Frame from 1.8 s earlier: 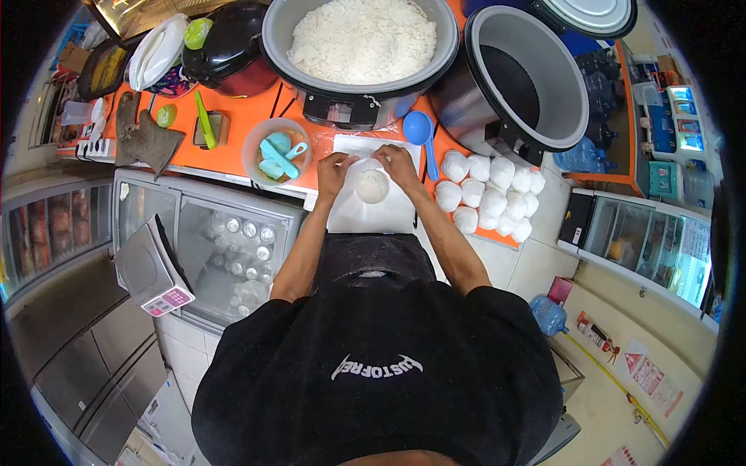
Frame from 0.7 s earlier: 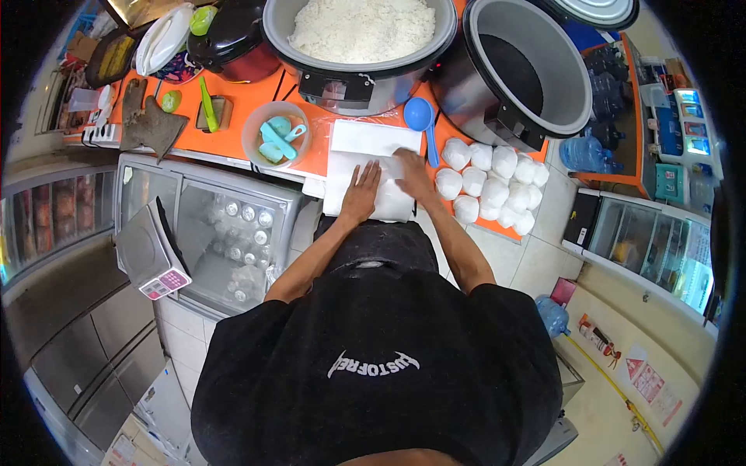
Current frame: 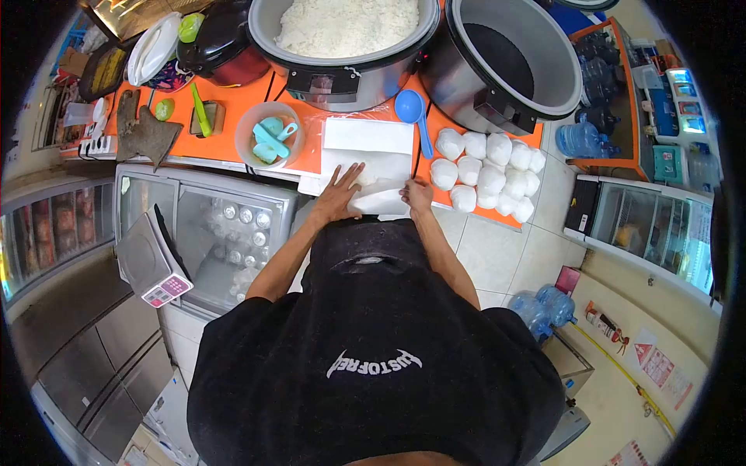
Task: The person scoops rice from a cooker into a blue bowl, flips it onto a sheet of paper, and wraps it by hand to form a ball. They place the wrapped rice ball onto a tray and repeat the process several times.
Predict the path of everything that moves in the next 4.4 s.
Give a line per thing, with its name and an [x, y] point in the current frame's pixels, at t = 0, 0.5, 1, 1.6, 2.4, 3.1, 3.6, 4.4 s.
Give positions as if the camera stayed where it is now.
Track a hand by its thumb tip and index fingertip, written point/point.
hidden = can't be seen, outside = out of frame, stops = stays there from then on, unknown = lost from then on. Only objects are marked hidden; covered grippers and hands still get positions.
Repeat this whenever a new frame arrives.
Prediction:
blue plastic rice scoop: [410, 108] [410, 108] [410, 108] [410, 108] [410, 108] [410, 108] [410, 108] [430, 113]
rice ball in white paper: [369, 181] [366, 168] [365, 164] [368, 174] [354, 171] [431, 191] [476, 154] [473, 147]
left hand: [359, 214]/[358, 189] [360, 162]/[356, 160] [349, 155]/[353, 145] [347, 179]/[349, 173] [348, 165]/[353, 168] [449, 204]/[447, 166] [440, 174]/[434, 154] [365, 168]/[352, 140]
right hand: [401, 179]/[411, 176] [375, 164]/[380, 149] [385, 158]/[378, 144] [386, 178]/[384, 168] [355, 190]/[363, 193] [437, 219]/[456, 197] [474, 161]/[488, 160] [430, 134]/[435, 127]

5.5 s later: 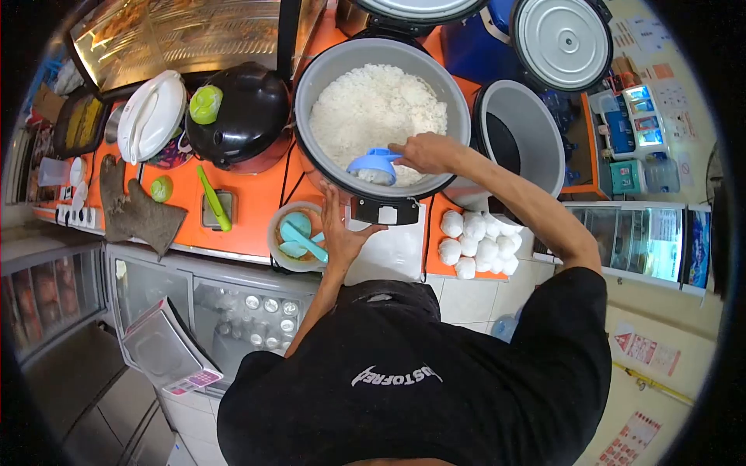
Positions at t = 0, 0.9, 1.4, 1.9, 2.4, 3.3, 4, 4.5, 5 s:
blue plastic rice scoop: [375, 165] [431, 170] [388, 241] [398, 243] [422, 195] stops
left hand: [384, 228]/[330, 185] [378, 256]/[373, 235] [385, 281]/[363, 250] [361, 240]/[353, 222] [375, 248]/[364, 222] [398, 281]/[398, 258] [389, 252]/[382, 249] [378, 246]/[382, 234] [377, 276]/[379, 263]
right hand: [395, 164]/[393, 150] [455, 210]/[453, 221] [411, 267]/[408, 247] [423, 272]/[423, 249] [401, 235]/[394, 223] [415, 244]/[415, 233] [396, 270]/[406, 239] [411, 242]/[409, 233] [408, 269]/[408, 261]

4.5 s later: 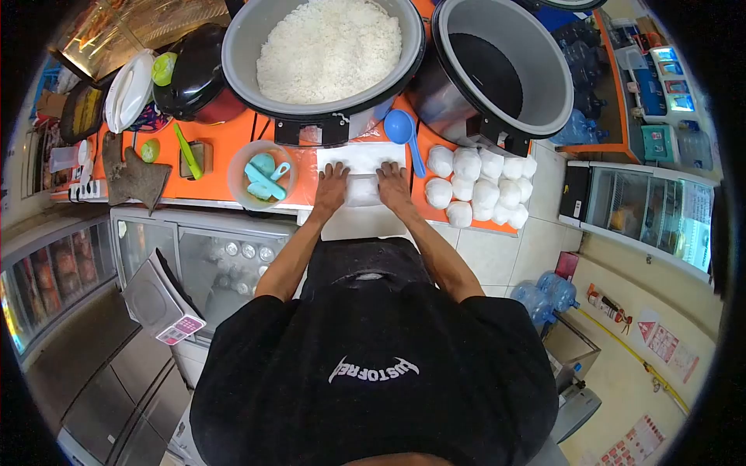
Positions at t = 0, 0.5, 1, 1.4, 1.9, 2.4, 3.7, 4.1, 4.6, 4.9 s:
blue plastic rice scoop: [400, 128] [400, 128] [400, 128] [400, 128] [400, 128] [400, 128] [348, 2] [320, 82] [288, 89] [281, 84]
rice ball in white paper: [362, 189] [364, 204] [367, 207] [351, 209] [389, 224] [465, 198] stops
left hand: [346, 183]/[349, 170] [347, 218]/[348, 202] [358, 208]/[360, 199] [335, 208]/[347, 199] [404, 224]/[389, 198] [416, 221]/[403, 193] [315, 151]/[255, 117] [317, 153]/[255, 117] unknown
right hand: [382, 178]/[380, 168] [385, 211]/[384, 202] [376, 198]/[375, 194] [357, 230]/[368, 229] [417, 225]/[425, 211] [465, 206]/[485, 207] outside [334, 72]/[341, 67] [301, 93]/[316, 88] [294, 85]/[305, 78]

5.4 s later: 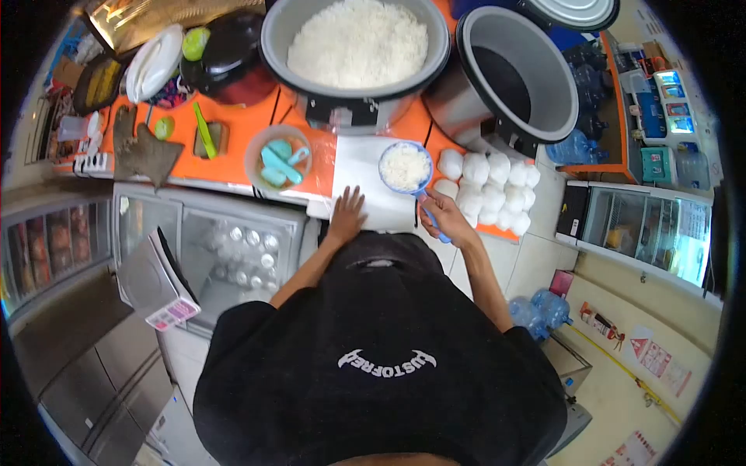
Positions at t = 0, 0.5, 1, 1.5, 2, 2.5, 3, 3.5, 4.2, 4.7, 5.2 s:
blue plastic rice scoop: [407, 169] [374, 185] [422, 138] [418, 123] stops
left hand: [366, 218]/[362, 194] [363, 218]/[341, 187] [351, 172]/[344, 154] [353, 174]/[348, 147] [356, 176]/[354, 150] [352, 169]/[343, 141] [348, 179]/[358, 151] [346, 157]/[344, 153] [353, 157]/[338, 155] [352, 176]/[363, 158] [378, 211]/[381, 186]
right hand: [421, 197]/[409, 197] [392, 215]/[385, 188] [428, 167]/[437, 151] [381, 161]/[380, 146] [376, 155]/[377, 145] [369, 157]/[370, 147] [372, 153]/[371, 150] [370, 165]/[368, 159] [370, 165]/[372, 160] [381, 167]/[379, 157] [403, 203]/[400, 195]

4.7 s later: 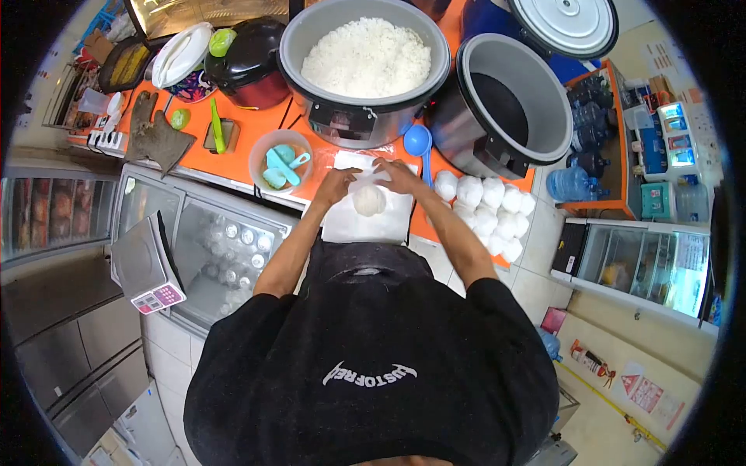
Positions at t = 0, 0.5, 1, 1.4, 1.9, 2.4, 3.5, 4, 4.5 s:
rice ball in white paper: [369, 200] [373, 209] [372, 211] [373, 214] [373, 210] [370, 204] [367, 212] [369, 214] [348, 231]
left hand: [349, 185]/[361, 169] [369, 222]/[375, 197] [368, 227]/[376, 201] [362, 251]/[370, 209] [356, 254]/[365, 222] [373, 203]/[371, 194] [347, 210]/[355, 198] [357, 211]/[367, 200] [347, 238]/[344, 226]
right hand: [376, 179]/[376, 170] [395, 217]/[393, 208] [403, 215]/[404, 199] [392, 222]/[402, 219] [389, 231]/[394, 232] [363, 211]/[382, 187] [385, 224]/[385, 214] [391, 198]/[388, 199] [361, 223]/[362, 225]

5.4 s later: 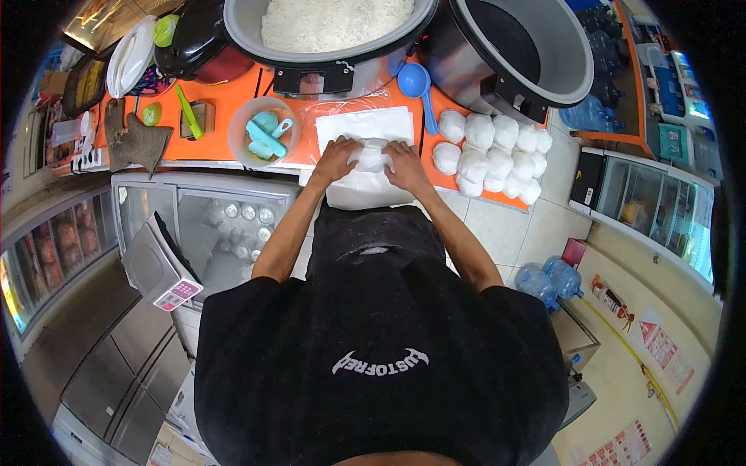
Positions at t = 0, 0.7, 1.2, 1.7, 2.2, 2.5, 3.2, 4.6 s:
rice ball in white paper: [371, 156] [373, 161] [374, 150] [374, 160] [375, 159] [376, 166] [391, 204] [443, 177]
left hand: [358, 166]/[361, 146] [361, 164]/[361, 159] [355, 147]/[356, 140] [355, 168]/[355, 162] [357, 155]/[362, 145] [371, 153]/[374, 141] [390, 176]/[403, 179] [439, 168]/[428, 149]
right hand: [389, 168]/[387, 156] [391, 165]/[389, 155] [394, 146]/[393, 136] [391, 176]/[394, 157] [389, 141]/[387, 143] [377, 178]/[374, 170] [423, 199]/[434, 196] [461, 176]/[469, 185]

